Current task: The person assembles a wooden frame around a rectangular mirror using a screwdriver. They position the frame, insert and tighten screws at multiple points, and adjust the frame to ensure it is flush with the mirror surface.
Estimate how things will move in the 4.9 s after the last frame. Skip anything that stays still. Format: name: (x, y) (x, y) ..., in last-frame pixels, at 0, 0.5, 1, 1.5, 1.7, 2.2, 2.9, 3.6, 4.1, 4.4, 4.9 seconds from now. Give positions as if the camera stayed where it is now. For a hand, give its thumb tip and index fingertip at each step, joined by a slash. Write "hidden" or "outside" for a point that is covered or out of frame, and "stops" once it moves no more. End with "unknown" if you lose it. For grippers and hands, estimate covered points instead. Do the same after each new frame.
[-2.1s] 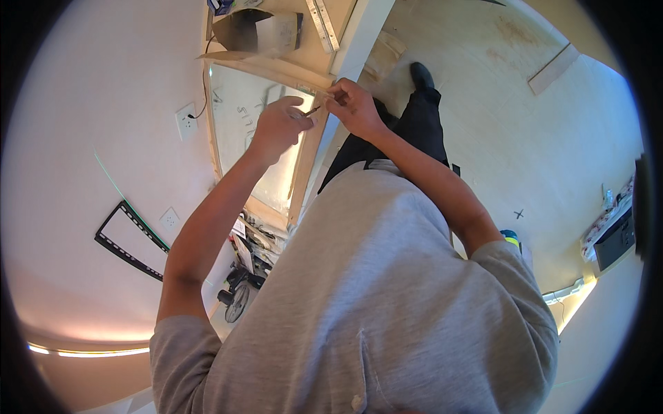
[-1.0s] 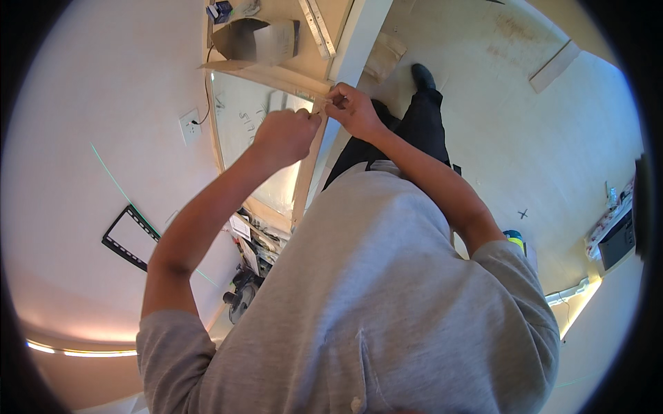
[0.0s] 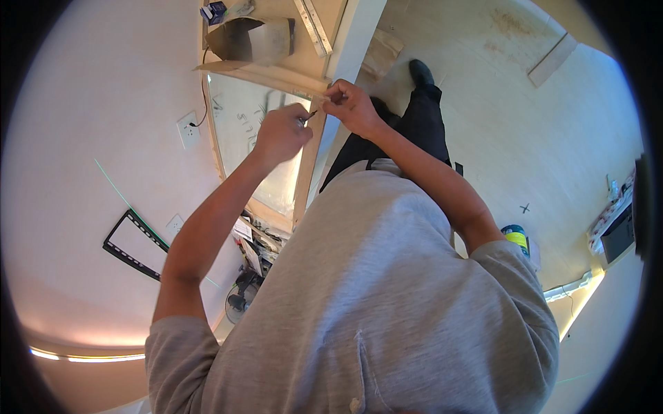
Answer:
small black-handled screwdriver: (307, 117) (306, 120) (305, 120) (311, 124) (314, 121) (312, 124) (311, 124) (313, 123) (309, 121) (283, 172) (318, 212)
left hand: (305, 131)/(306, 123) (306, 124)/(306, 116) (309, 121)/(304, 115) (313, 134)/(310, 122) (314, 141)/(312, 125) (312, 135)/(312, 123) (312, 133)/(310, 126) (313, 131)/(312, 125) (305, 142)/(301, 126) (292, 168)/(288, 153) (318, 209)/(316, 198)
right hand: (323, 106)/(327, 99) (322, 105)/(326, 98) (320, 110)/(326, 104) (325, 117)/(329, 124) (326, 117)/(329, 123) (325, 115)/(325, 119) (326, 120)/(328, 122) (327, 120)/(326, 121) (328, 118)/(330, 121) (332, 115)/(333, 115) (341, 104)/(341, 103)

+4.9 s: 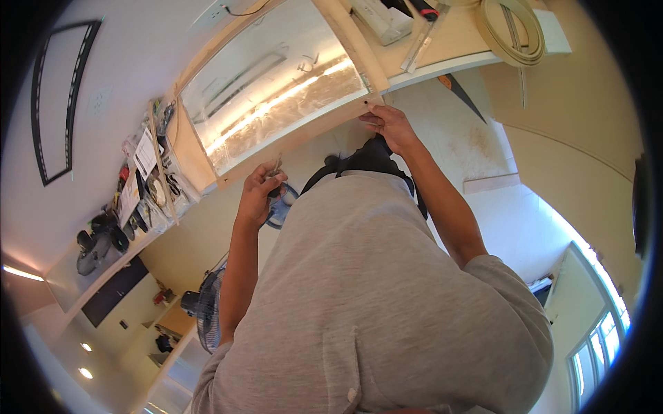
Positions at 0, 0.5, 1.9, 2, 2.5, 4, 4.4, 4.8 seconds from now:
small black-handled screwdriver: (276, 180) (258, 205) (236, 208) (235, 207) (222, 190) (227, 188) (220, 186) (184, 102)
wood-framed rectangular mirror: (271, 85) (271, 85) (271, 85) (271, 85) (262, 92) (259, 89) (253, 91) (274, 90)
left hand: (281, 177)/(281, 166) (258, 200)/(258, 194) (225, 200)/(225, 199) (223, 199)/(223, 197) (225, 181)/(227, 181) (233, 182)/(234, 182) (220, 179)/(222, 183) (186, 96)/(190, 97)
right hand: (371, 106)/(364, 105) (386, 94)/(381, 90) (401, 98)/(401, 96) (397, 102)/(399, 98) (394, 93)/(399, 95) (236, 43)/(235, 37) (243, 39)/(243, 35) (244, 43)/(244, 38)

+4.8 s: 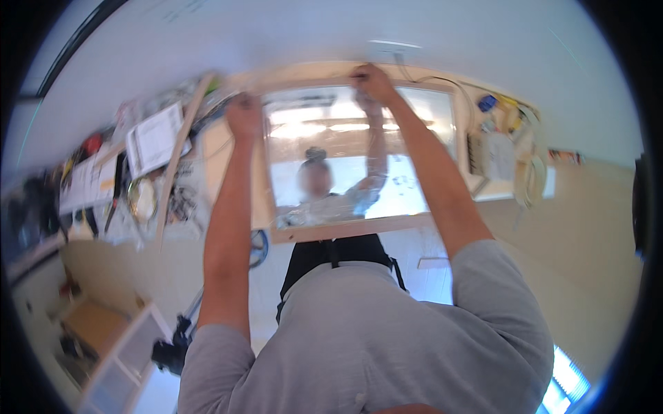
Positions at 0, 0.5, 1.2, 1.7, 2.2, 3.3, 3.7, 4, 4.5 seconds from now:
small black-handled screwdriver: (246, 101) (229, 93) (224, 99) (234, 97) (237, 99) (237, 108) (233, 111) (236, 108) (239, 101)
wood-framed rectangular mirror: (354, 151) (340, 147) (356, 152) stops
left hand: (256, 96)/(255, 100) (247, 90)/(238, 101) (239, 94)/(227, 106) (245, 97)/(240, 106) (250, 97)/(247, 102) (244, 96)/(244, 102) (241, 97)/(241, 102) (243, 97)/(244, 101) (248, 94)/(249, 96)
right hand: (351, 84)/(351, 78) (411, 96)/(412, 87) (443, 93)/(441, 93) (444, 92)/(443, 96) (448, 93)/(446, 95) (444, 97)/(446, 99) (442, 94)/(445, 98) (441, 89)/(442, 94) (446, 88)/(449, 94)

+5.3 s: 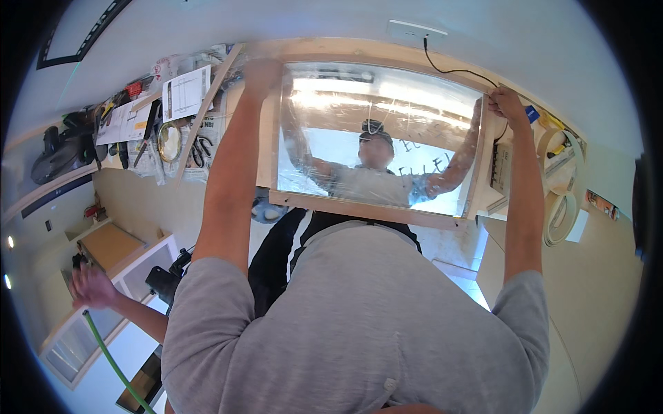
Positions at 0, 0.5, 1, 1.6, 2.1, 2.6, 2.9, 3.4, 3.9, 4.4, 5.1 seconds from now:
small black-handled screwdriver: hidden hidden (268, 69) (265, 63) (268, 64) (271, 64) (273, 62) (278, 58) (281, 56) (245, 108) (272, 140)
left hand: (280, 63)/(277, 69) (275, 60)/(278, 67) (278, 60)/(277, 64) (278, 61)/(276, 67) (278, 65)/(277, 69) (282, 63)/(278, 67) (289, 62)/(281, 68) (292, 60)/(281, 68) (291, 63)/(284, 68) (244, 88)/(249, 87) (278, 144)/(272, 146)
right hand: (489, 90)/(489, 95) (487, 93)/(487, 97) (486, 91)/(486, 96) (374, 61)/(372, 56) (377, 64)/(374, 60) (382, 62)/(374, 59) (380, 61)/(376, 57) (326, 54)/(325, 47) stops

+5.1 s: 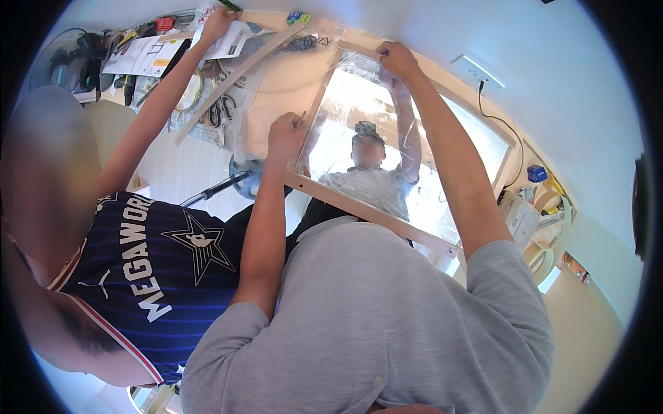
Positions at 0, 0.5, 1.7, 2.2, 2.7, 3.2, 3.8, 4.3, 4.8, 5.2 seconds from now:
small black-handled screwdriver: (300, 120) (299, 117) (325, 104) (323, 118) (331, 121) (354, 144) (429, 211) (414, 214) (438, 210) (448, 209)
small metal screw: hidden hidden hidden hidden hidden (548, 243) (445, 216) (449, 214) (453, 212) (459, 212)
left hand: (305, 126)/(298, 126) (301, 123)/(300, 124) (335, 98)/(343, 92) (334, 111)/(340, 106) (342, 115)/(347, 113) (371, 143)/(375, 137) (442, 216)/(445, 205) (428, 211)/(430, 205) (446, 212)/(448, 203) (451, 217)/(449, 209)
right hand: (379, 58)/(376, 52) (375, 56)/(376, 51) (510, 209)/(511, 202) (522, 210)/(516, 199) (524, 208)/(517, 201) (546, 246)/(551, 244) (444, 225)/(447, 218) (434, 225)/(445, 211) (452, 220)/(451, 214) (469, 215)/(470, 211)

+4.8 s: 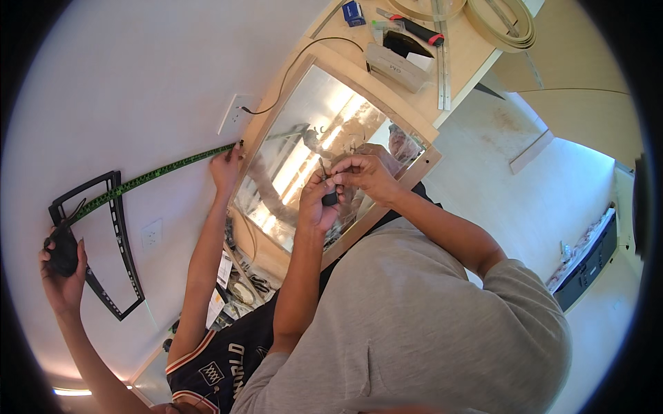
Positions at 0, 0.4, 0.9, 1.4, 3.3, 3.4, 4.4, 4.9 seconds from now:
small black-handled screwdriver: (327, 188) (328, 178) (316, 176) (303, 178) hidden hidden hidden hidden
small metal screw: (330, 175) (340, 162) (326, 159) hidden hidden hidden hidden hidden
left hand: (330, 181)/(330, 172) (333, 179)/(336, 172) (318, 179)/(323, 172) (307, 171)/(306, 178) (292, 83)/(277, 86) (292, 83)/(277, 87) (293, 84)/(281, 88) (295, 88)/(288, 84)
right hand: (337, 179)/(334, 175) (346, 151)/(343, 148) (329, 153)/(325, 149) (311, 156)/(314, 141) (296, 90)/(292, 88) (296, 90)/(292, 88) (301, 80)/(296, 81) (301, 83)/(296, 83)

